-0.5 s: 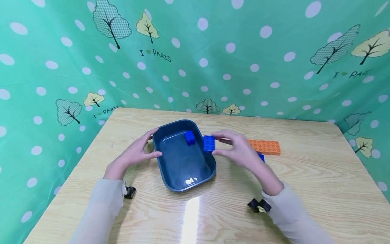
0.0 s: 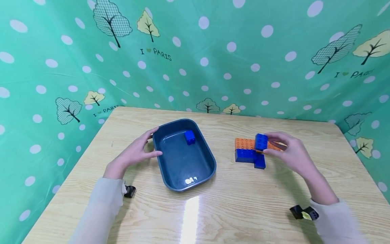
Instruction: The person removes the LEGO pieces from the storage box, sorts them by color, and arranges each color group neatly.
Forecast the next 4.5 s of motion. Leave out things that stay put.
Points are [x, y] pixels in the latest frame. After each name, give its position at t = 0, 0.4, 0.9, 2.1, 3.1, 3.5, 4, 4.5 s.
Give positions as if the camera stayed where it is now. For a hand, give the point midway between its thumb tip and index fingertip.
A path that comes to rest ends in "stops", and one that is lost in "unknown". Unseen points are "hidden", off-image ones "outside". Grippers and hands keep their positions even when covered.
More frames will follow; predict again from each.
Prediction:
blue LEGO brick: [261, 142] [273, 152] [270, 161] stops
right hand: [263, 143] [275, 154] [272, 162] [271, 152] [211, 142] [181, 142] [177, 147] [180, 145]

